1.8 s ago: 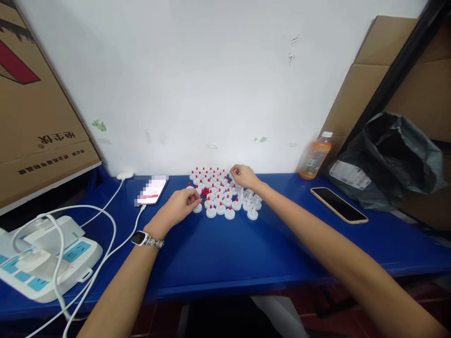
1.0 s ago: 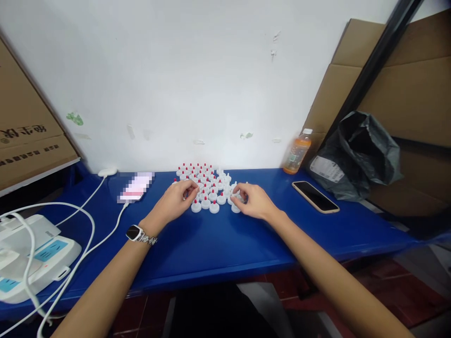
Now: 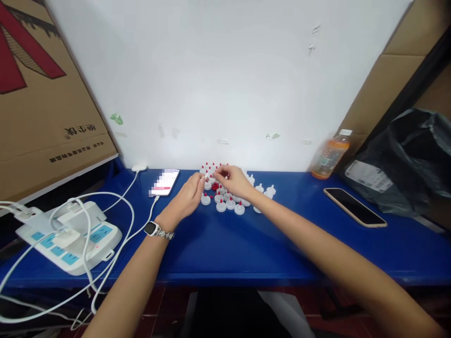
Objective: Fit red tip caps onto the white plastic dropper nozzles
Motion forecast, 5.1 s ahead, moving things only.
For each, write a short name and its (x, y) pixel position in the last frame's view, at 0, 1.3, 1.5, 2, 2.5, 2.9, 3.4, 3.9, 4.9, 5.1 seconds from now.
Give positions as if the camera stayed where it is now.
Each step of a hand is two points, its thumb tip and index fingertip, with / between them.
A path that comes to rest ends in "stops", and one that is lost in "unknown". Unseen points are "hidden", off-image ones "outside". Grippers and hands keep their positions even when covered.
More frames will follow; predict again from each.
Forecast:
white plastic dropper nozzle: (206, 177) (211, 188) (212, 190) (209, 189) (202, 182) hidden hidden hidden hidden hidden
white plastic dropper nozzle: hidden hidden hidden hidden hidden hidden (259, 194) (215, 180) (207, 184) (207, 184)
left hand: (206, 181)/(209, 185) (217, 193)/(215, 192) (218, 194)/(214, 195) (217, 192)/(215, 189) (202, 180)/(201, 176) (217, 186)/(216, 184) (265, 198)/(263, 194) (221, 183)/(217, 185) (213, 185)/(209, 190) (214, 186)/(209, 190)
right hand: (213, 176)/(215, 180) (215, 175)/(222, 180) (213, 181)/(222, 185) (210, 181)/(220, 183) (207, 185)/(206, 186) (235, 177)/(234, 182) (263, 196)/(263, 197) (233, 178)/(233, 181) (216, 192)/(219, 191) (217, 195)/(220, 193)

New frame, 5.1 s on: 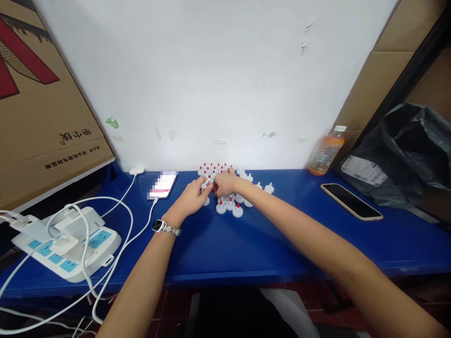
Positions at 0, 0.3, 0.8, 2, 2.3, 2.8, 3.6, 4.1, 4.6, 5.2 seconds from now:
white plastic dropper nozzle: (206, 185) (207, 185) (206, 185) (219, 188) (215, 187) hidden hidden hidden hidden hidden
white plastic dropper nozzle: hidden hidden hidden hidden hidden (240, 171) (231, 179) (201, 186) (205, 186) (210, 194)
left hand: (213, 186)/(208, 190) (213, 186)/(209, 190) (213, 186)/(208, 191) (227, 191)/(227, 183) (214, 183)/(213, 174) (218, 181)/(219, 186) (238, 180)/(238, 179) (209, 188)/(208, 185) (214, 188)/(207, 194) (218, 196)/(218, 197)
right hand: (217, 195)/(220, 193) (216, 186)/(219, 187) (221, 197)/(223, 197) (219, 176)/(224, 183) (215, 180)/(219, 185) (243, 171)/(242, 171) (237, 173)/(235, 175) (214, 188)/(216, 186) (215, 187)/(216, 187) (211, 185)/(215, 186)

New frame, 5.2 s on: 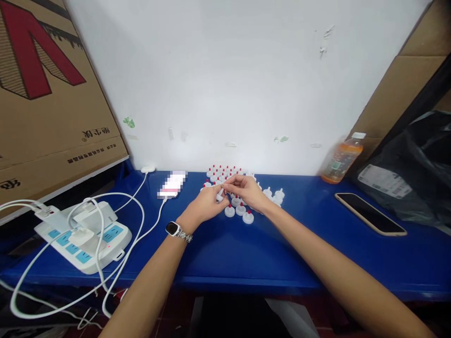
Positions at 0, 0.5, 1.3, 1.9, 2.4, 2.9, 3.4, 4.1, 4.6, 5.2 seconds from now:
white plastic dropper nozzle: hidden hidden hidden hidden (231, 178) (205, 177) (203, 199) (211, 187) (222, 186) (218, 187)
left hand: (228, 198)/(227, 199) (229, 194)/(227, 181) (226, 192)/(224, 195) (255, 178)/(254, 178) (233, 172)/(229, 175) (209, 170)/(213, 175) (210, 205)/(202, 205) (216, 186)/(217, 187) (230, 190)/(227, 191) (214, 176)/(217, 188)
right hand: (222, 186)/(225, 188) (223, 184)/(231, 187) (231, 195)/(229, 194) (273, 175)/(269, 173) (247, 187)/(242, 185) (222, 187)/(221, 190) (228, 186)/(228, 190) (220, 185)/(221, 186) (227, 178)/(230, 181) (224, 181)/(230, 187)

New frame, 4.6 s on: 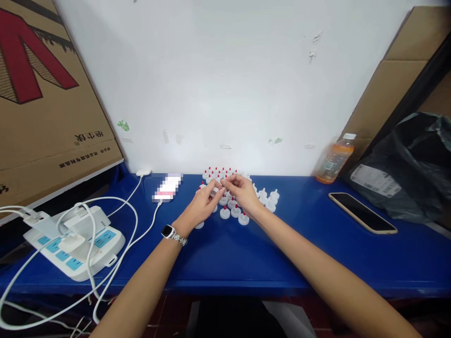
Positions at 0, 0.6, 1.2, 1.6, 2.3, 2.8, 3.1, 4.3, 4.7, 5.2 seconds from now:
white plastic dropper nozzle: hidden hidden hidden hidden hidden (246, 176) (233, 179) (212, 187) (217, 190) (217, 181)
left hand: (224, 192)/(221, 194) (208, 179)/(211, 190) (209, 177)/(211, 185) (211, 205)/(210, 206) (219, 190)/(218, 193) (242, 177)/(241, 175) (240, 184)/(241, 177) (218, 189)/(215, 191) (224, 194)/(225, 188) (219, 192)/(217, 177)
right hand: (221, 180)/(225, 183) (218, 183)/(224, 189) (215, 184)/(223, 189) (218, 188)/(219, 190) (241, 177)/(239, 179) (249, 175)/(248, 175) (238, 176)/(238, 179) (225, 180)/(228, 182) (222, 179)/(225, 188) (221, 175)/(221, 180)

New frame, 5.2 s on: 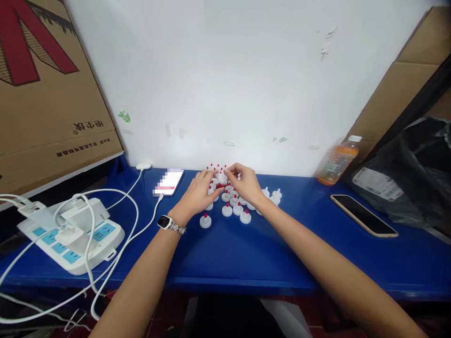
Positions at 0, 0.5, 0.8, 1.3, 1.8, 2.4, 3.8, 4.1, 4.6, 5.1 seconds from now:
white plastic dropper nozzle: (222, 178) (219, 190) hidden hidden hidden hidden hidden hidden hidden hidden
white plastic dropper nozzle: hidden hidden (250, 172) (242, 172) (209, 183) (212, 185) (225, 177) (220, 171) (209, 177) (205, 179)
small red tip cap: (225, 170) (219, 184) hidden hidden hidden hidden hidden hidden hidden hidden
small red tip cap: hidden hidden hidden hidden hidden hidden (230, 167) (225, 166) (209, 171) (206, 173)
left hand: (224, 189)/(221, 174) (219, 193)/(217, 194) (237, 181)/(235, 185) (247, 175)/(244, 171) (215, 183)/(212, 184) (217, 187)/(214, 188) (227, 190)/(223, 174) (219, 195)/(219, 199) (215, 192)/(215, 195) (215, 193)/(215, 196)
right hand: (226, 172)/(226, 177) (223, 185)/(221, 187) (249, 173)/(248, 170) (248, 169)/(248, 170) (228, 179)/(228, 184) (224, 186)/(224, 188) (233, 166)/(236, 171) (226, 166)/(228, 169) (211, 174)/(208, 175) (208, 174)/(205, 175)

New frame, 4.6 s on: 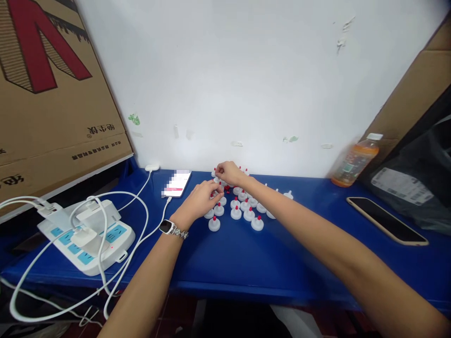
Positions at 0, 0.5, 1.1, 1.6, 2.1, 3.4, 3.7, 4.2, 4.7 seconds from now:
white plastic dropper nozzle: hidden hidden hidden (280, 195) (262, 192) (220, 185) (221, 186) (229, 187) (231, 185)
white plastic dropper nozzle: hidden hidden hidden hidden hidden (204, 219) (204, 219) (200, 236) (222, 235)
left hand: (223, 194)/(224, 197) (224, 194)/(224, 198) (239, 189)/(237, 193) (274, 193)/(272, 195) (263, 192)/(260, 195) (225, 187)/(224, 183) (225, 188)/(225, 189) (234, 191)/(234, 185) (236, 191)/(237, 174)
right hand: (218, 175)/(216, 176) (215, 175)/(212, 176) (263, 180)/(261, 186) (278, 198)/(278, 193) (266, 197)/(267, 200) (230, 189)/(231, 189) (229, 191)/(230, 192) (236, 180)/(236, 182) (234, 178)/(236, 182)

